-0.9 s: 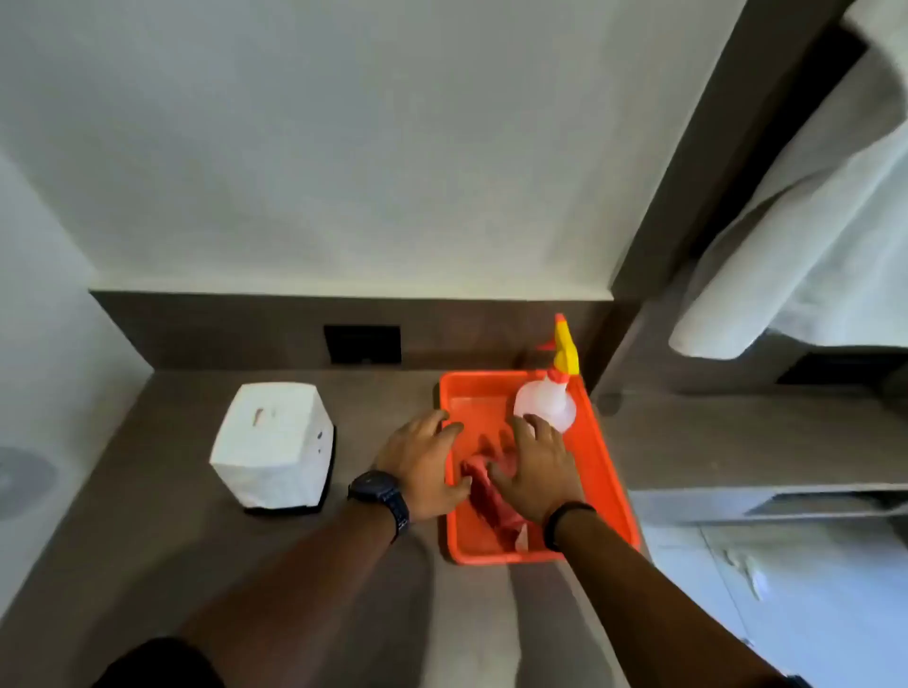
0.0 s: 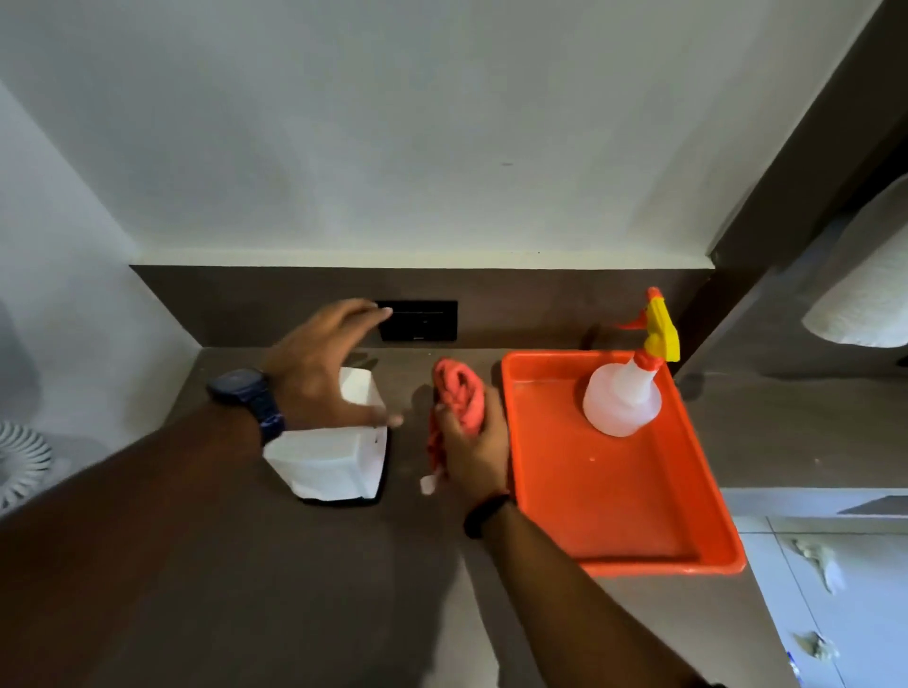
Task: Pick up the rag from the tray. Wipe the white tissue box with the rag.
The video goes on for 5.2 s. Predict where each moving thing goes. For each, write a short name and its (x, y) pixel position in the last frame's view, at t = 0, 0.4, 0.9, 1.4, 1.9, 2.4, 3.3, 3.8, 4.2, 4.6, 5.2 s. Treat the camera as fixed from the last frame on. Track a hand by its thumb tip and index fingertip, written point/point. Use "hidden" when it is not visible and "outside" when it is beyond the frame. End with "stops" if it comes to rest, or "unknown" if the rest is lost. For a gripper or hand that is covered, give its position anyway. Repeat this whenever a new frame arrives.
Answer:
red rag: (454, 407) (375, 435) (370, 433) (368, 424) (364, 419) (364, 410) (316, 384) (325, 377) (326, 385) (328, 390) (463, 432)
white tissue box: (332, 443) (324, 437) (324, 439) (324, 439) (322, 441) (323, 442) (290, 451) (302, 443) (308, 441) (312, 442) (343, 430)
left hand: (401, 417)/(388, 308) (335, 478)/(346, 359) (338, 475)/(348, 363) (339, 477)/(349, 365) (343, 471)/(351, 368) (339, 470)/(351, 365) (317, 470)/(273, 329) (324, 468)/(284, 329) (328, 470)/(293, 333) (330, 467)/(296, 346) (388, 413)/(351, 383)
right hand: (440, 408)/(448, 378) (367, 425)/(380, 407) (367, 417)/(375, 407) (368, 403)/(370, 395) (363, 399)/(368, 390) (366, 391)/(373, 386) (300, 403)/(303, 369) (311, 390)/(319, 360) (331, 397)/(339, 363) (332, 404)/(332, 382) (483, 405)/(493, 394)

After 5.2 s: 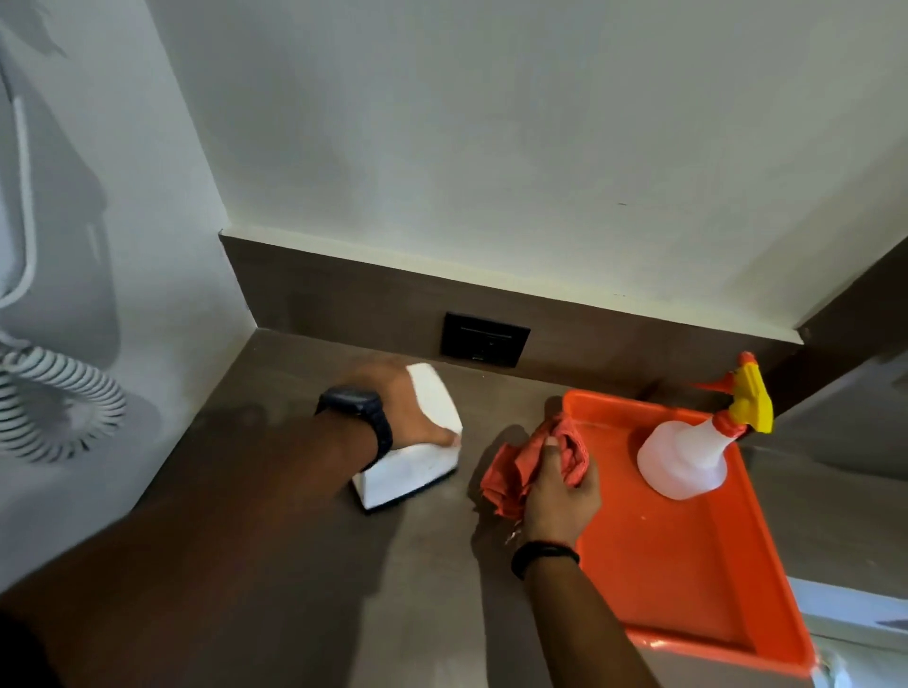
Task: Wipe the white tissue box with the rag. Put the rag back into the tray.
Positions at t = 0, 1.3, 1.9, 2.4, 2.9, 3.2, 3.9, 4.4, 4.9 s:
red rag: (533, 465) (434, 451) (435, 421) (434, 425) (431, 414) (426, 465) (441, 414) (487, 449) (628, 541)
white tissue box: (411, 440) (385, 445) (376, 449) (377, 447) (373, 448) (380, 445) (378, 447) (390, 447) (387, 440)
left hand: (459, 430)/(420, 392) (395, 490)/(418, 373) (398, 489)/(418, 378) (399, 489)/(422, 370) (399, 488)/(421, 369) (400, 485)/(422, 368) (397, 485)/(419, 369) (403, 490)/(418, 368) (614, 575)/(602, 460)
right hand: (552, 440)/(562, 431) (434, 426)/(436, 413) (435, 402)/(431, 391) (438, 399)/(433, 395) (439, 389)/(426, 387) (433, 432)/(422, 428) (444, 391)/(431, 394) (513, 415)/(506, 403) (617, 500)/(617, 484)

